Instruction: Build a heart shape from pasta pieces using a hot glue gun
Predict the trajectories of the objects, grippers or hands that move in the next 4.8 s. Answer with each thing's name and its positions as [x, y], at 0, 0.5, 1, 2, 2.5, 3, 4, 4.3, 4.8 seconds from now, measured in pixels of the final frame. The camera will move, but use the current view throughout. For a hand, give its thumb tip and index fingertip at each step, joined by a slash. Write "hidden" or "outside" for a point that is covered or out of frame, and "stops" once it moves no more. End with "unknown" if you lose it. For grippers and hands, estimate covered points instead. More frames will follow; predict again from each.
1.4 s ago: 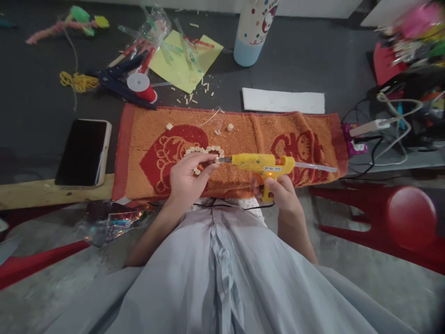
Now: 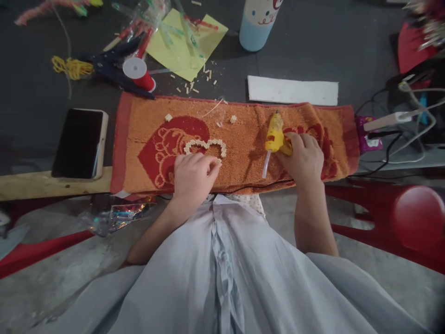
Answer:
right hand: [275, 149]/[282, 137] [247, 150]/[240, 138] [233, 149]/[218, 145] [230, 149]/[220, 149] stops

